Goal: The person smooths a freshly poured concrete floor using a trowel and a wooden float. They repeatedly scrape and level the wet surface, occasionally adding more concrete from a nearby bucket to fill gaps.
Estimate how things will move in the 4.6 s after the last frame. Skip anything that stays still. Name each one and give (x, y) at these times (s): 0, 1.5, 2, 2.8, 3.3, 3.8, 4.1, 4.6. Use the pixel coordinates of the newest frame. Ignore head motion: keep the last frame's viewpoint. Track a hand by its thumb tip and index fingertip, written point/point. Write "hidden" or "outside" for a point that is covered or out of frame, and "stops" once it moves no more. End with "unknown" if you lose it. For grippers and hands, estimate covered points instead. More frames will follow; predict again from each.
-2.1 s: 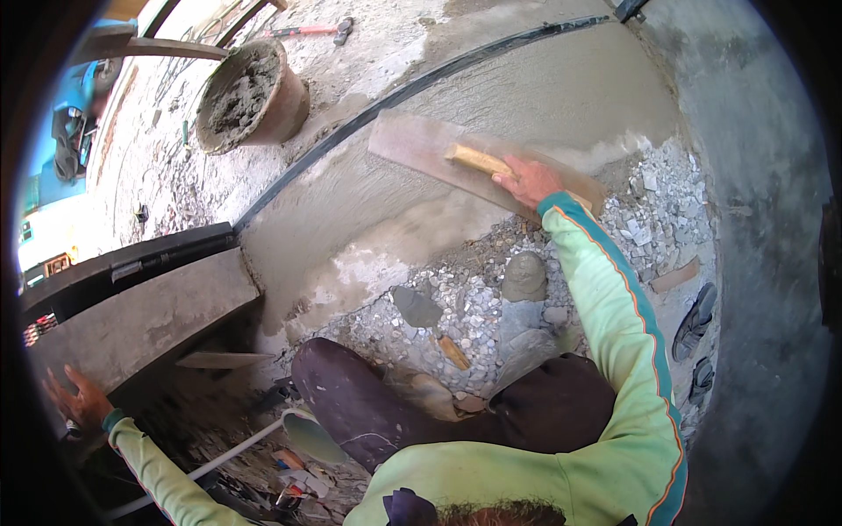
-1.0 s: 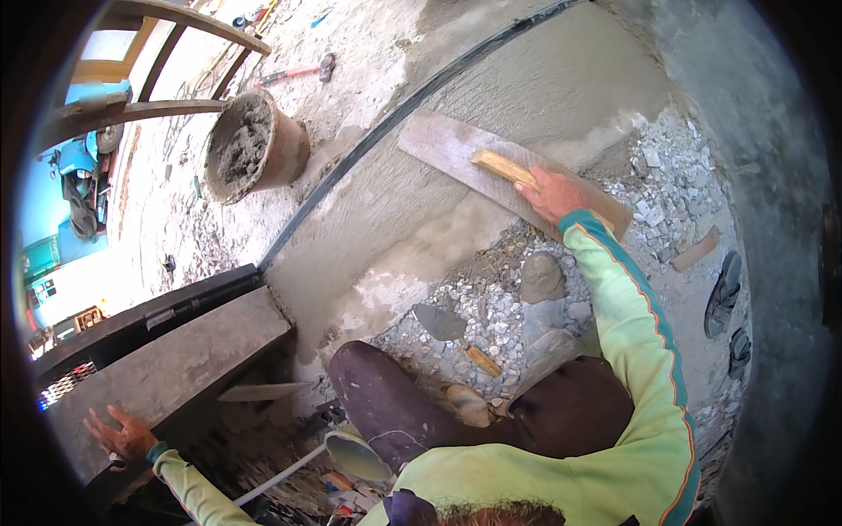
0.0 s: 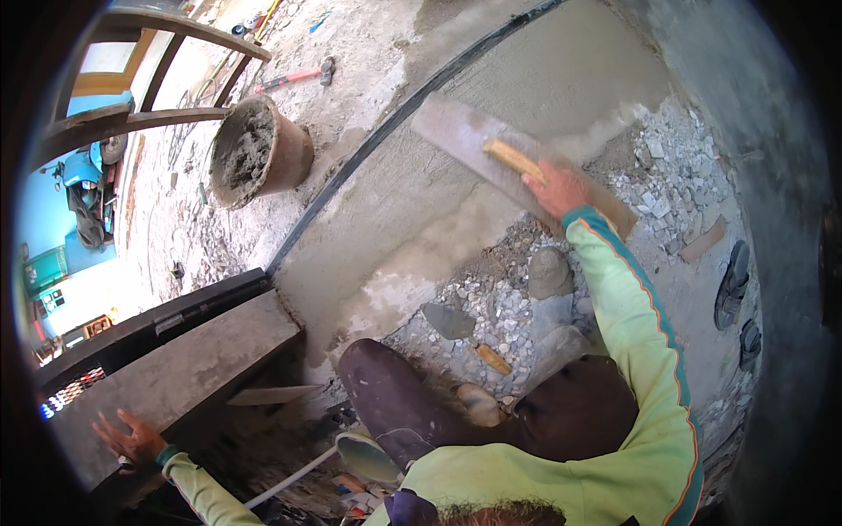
long wooden float: (521, 163) (628, 162) (630, 136) (654, 206) (639, 237) (660, 401) (670, 405) (696, 435)
steel trowel with wooden handle: (463, 334) (463, 334) (463, 334) (463, 334) (475, 337) (500, 343) (499, 341) (330, 419)
right hand: (528, 178)/(544, 174) (631, 164)/(642, 170) (647, 136)/(653, 141) (669, 205)/(670, 213) (648, 281)/(658, 281) (660, 451)/(671, 453) (666, 455)/(672, 461) (701, 454)/(709, 447)

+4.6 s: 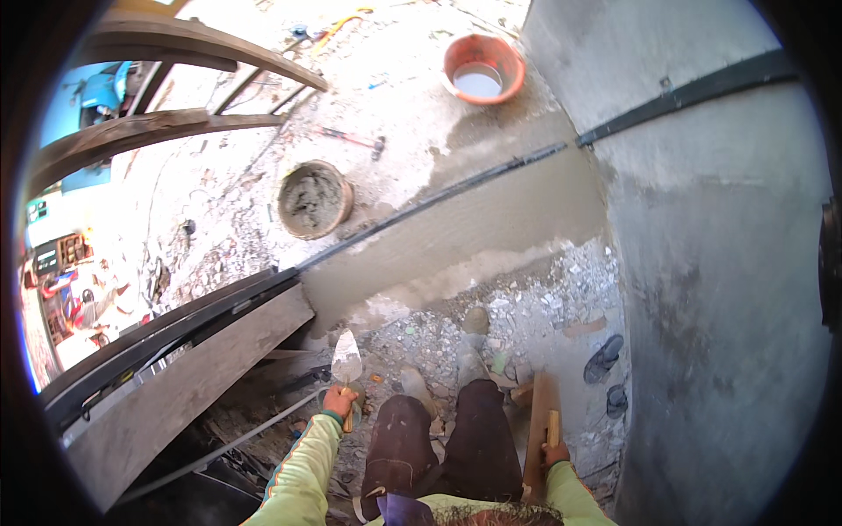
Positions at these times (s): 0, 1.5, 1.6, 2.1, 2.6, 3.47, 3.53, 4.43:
long wooden float: (542, 434) (553, 167) (546, 130) (478, 27) outside outside outside hidden
steel trowel with wooden handle: (347, 373) (276, 180) (282, 111) (253, 4) (253, 2) (284, 18) (290, 5) outside
left hand: (356, 392)/(348, 394) (268, 211)/(261, 213) (269, 139)/(263, 142) (238, 13)/(235, 20) (262, 0)/(252, 11) (295, 1)/(299, 14) outside/(301, 5) outside
right hand: (542, 446)/(551, 446) (554, 210)/(575, 220) (553, 158)/(576, 171) (487, 36)/(511, 46) outside outside outside outside

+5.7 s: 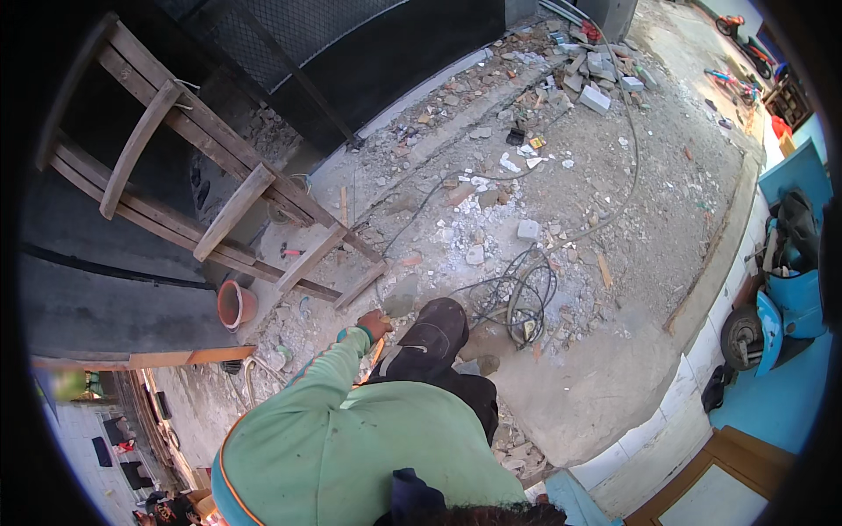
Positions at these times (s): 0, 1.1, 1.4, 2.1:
long wooden float: hidden (628, 180) (596, 126) (466, 80)
steel trowel with wooden handle: (395, 306) (441, 197) (508, 284) (461, 217)
left hand: (392, 330)/(382, 320) (460, 205)/(451, 216) (525, 277)/(519, 286) (474, 205)/(479, 223)
right hand: (531, 446)/(531, 446) (641, 188)/(646, 191) (602, 127)/(600, 121) (466, 83)/(460, 79)

